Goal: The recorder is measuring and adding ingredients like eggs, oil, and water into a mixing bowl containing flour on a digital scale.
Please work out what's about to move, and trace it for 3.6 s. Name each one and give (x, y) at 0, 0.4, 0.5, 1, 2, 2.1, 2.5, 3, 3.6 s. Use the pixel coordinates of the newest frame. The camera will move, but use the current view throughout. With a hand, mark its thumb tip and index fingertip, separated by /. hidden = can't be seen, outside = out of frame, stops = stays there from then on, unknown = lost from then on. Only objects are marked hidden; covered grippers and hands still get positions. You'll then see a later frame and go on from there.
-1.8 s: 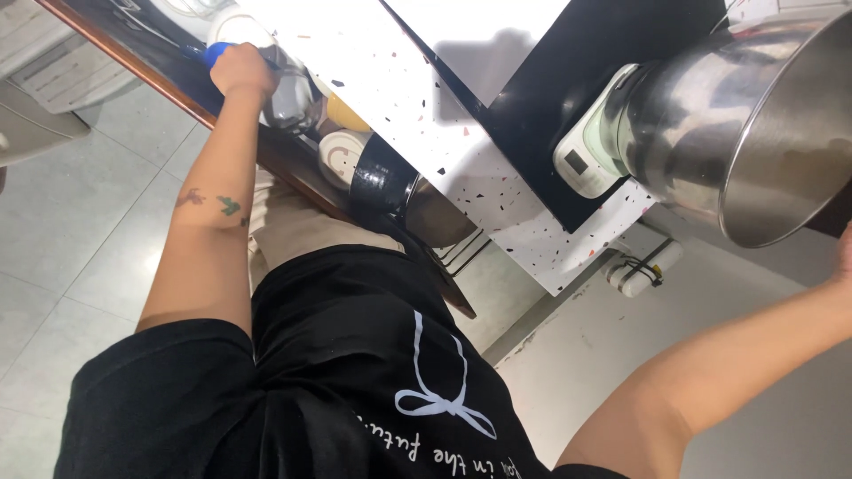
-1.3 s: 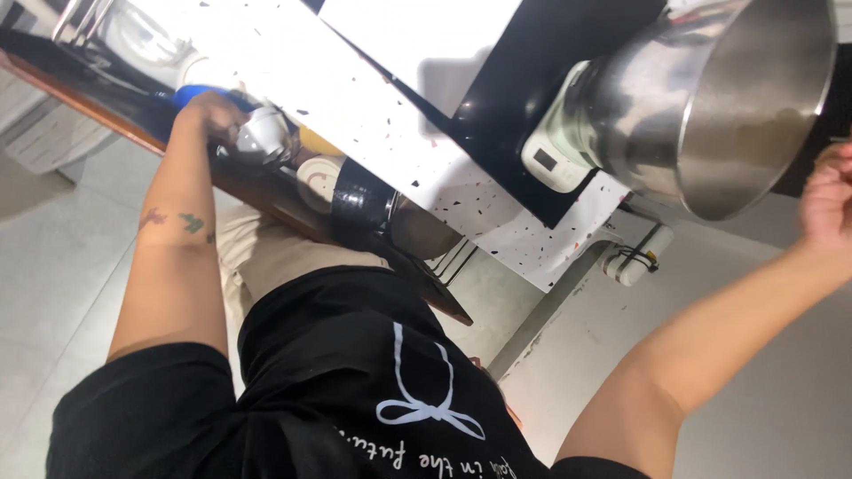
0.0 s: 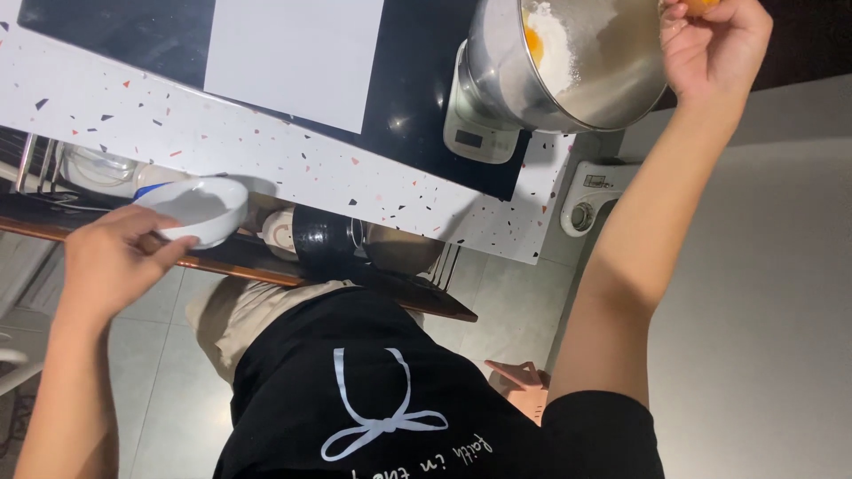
small white bowl: (194, 212) (364, 160) (382, 160) (389, 182) (389, 163) stops
cracked brown eggshell: (702, 4) (648, 56) (574, 87) (391, 192) (400, 195) (411, 193) (400, 172) (405, 166) (411, 162)
left hand: (189, 241)/(171, 232) (346, 206)/(340, 198) (364, 207)/(360, 200) (374, 225)/(378, 219) (389, 190)/(404, 170) (403, 188)/(417, 165) (371, 21)/outside outside outside
right hand: (715, 6)/outside (657, 66)/(644, 45) (590, 108)/(568, 84) (393, 200)/(377, 175) (389, 210)/(394, 158) (395, 210)/(395, 157) (418, 192)/(407, 150) (415, 185)/(420, 145) (419, 178)/(426, 141)

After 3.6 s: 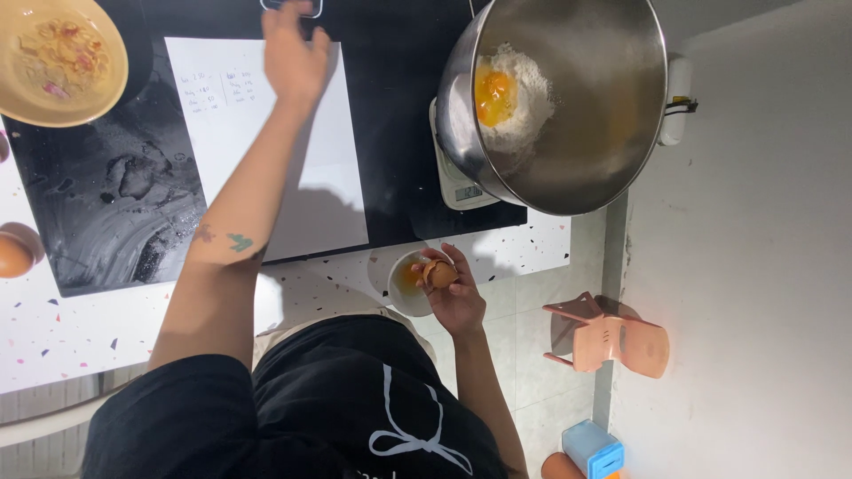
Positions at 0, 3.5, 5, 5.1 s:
cracked brown eggshell: (439, 273) (446, 271) (458, 286) (459, 284)
right hand: (452, 288)/(444, 245) (459, 287)/(451, 242) (465, 283)/(447, 271) (466, 282)/(448, 269)

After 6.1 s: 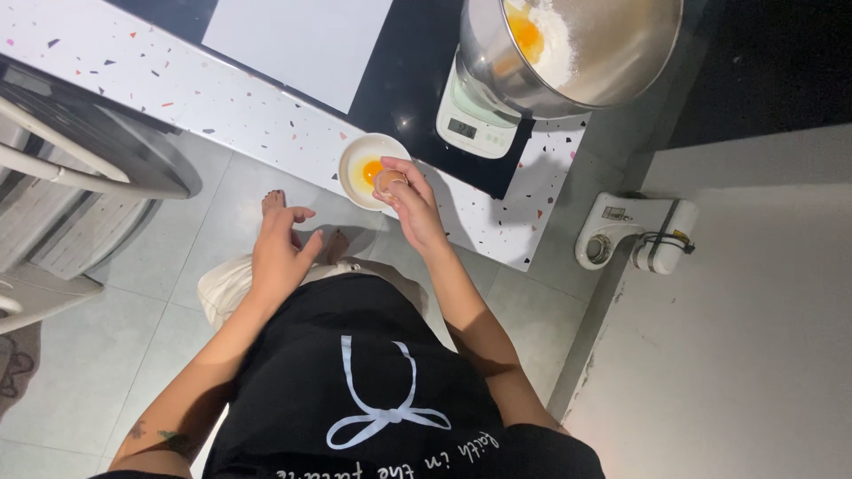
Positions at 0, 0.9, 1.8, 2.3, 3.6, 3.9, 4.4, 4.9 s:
cracked brown eggshell: (389, 184) (409, 169) (163, 251) outside outside stops
left hand: (320, 236)/(308, 215) (301, 241)/(289, 222) (58, 432)/(30, 428) outside outside outside outside outside
right hand: (394, 183)/(385, 163) (413, 170)/(404, 146) (91, 291)/(68, 282) outside outside unknown

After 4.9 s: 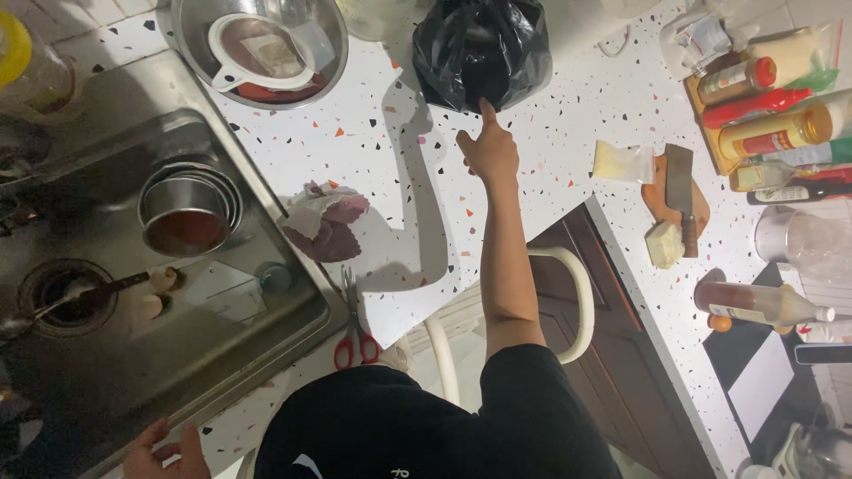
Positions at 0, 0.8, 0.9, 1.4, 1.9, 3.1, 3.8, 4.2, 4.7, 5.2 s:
left hand: (181, 420)/(153, 428) (179, 417)/(154, 428) (179, 418)/(156, 430) (180, 423)/(154, 432) (183, 408)/(158, 410) outside/(7, 221) (40, 237)/(48, 244) (78, 351)/(103, 357) outside outside/(349, 472)
right hand: (463, 134)/(482, 99) (468, 132)/(481, 97) (467, 133)/(480, 101) (478, 127)/(505, 81) (376, 148)/(368, 100) (72, 209)/outside (7, 209)/outside outside (245, 361)/(248, 349) outside

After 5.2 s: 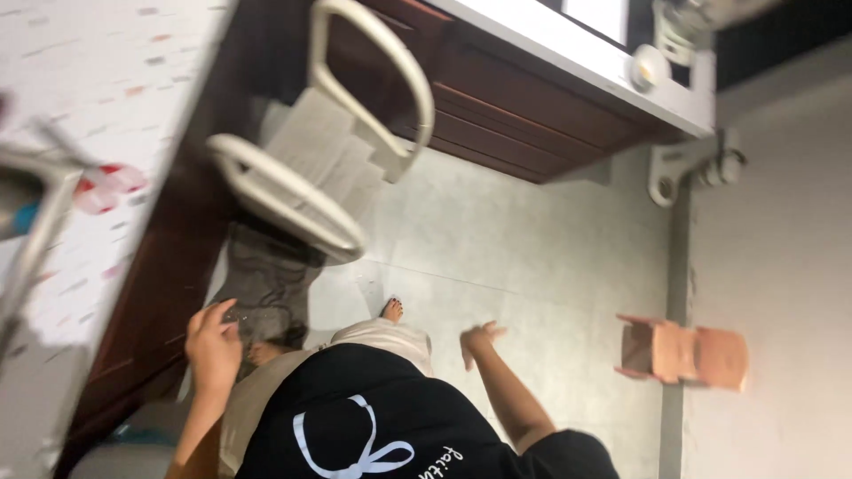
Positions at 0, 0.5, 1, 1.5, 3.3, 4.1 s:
white step stool with handrails: (319, 153) (319, 153) (319, 153) (358, 156) hidden (625, 323)
left hand: (235, 326)/(231, 301) (422, 258)/(420, 231) (460, 161)/(464, 149) (450, 132)/(442, 121) unknown
right hand: (431, 340)/(432, 320) (533, 358)/(545, 347) (538, 292)/(548, 292) (574, 260)/(572, 264) (511, 413)/(509, 414) (627, 395)/(619, 388)

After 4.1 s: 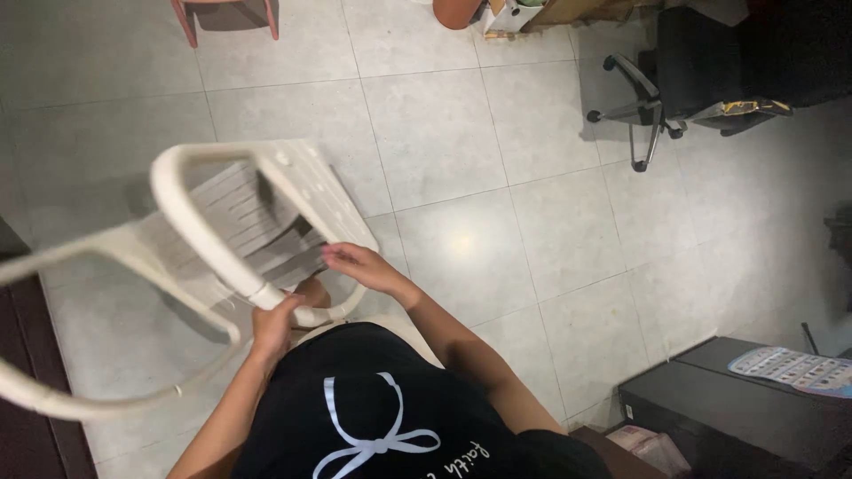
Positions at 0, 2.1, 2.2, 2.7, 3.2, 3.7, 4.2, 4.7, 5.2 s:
white step stool with handrails: (220, 246) outside outside outside hidden hidden hidden hidden hidden
left hand: (299, 298)/(291, 297) (392, 268)/(398, 276) (400, 288)/(408, 296) (388, 336)/(398, 336) (335, 346)/(344, 343) (405, 357)/(410, 348) (402, 442)/(405, 438) outside outside
right hand: (332, 262)/(323, 251) outside outside (249, 75)/(258, 66) (18, 209)/(20, 209) (185, 341)/(185, 335) (195, 457)/(197, 453) outside outside

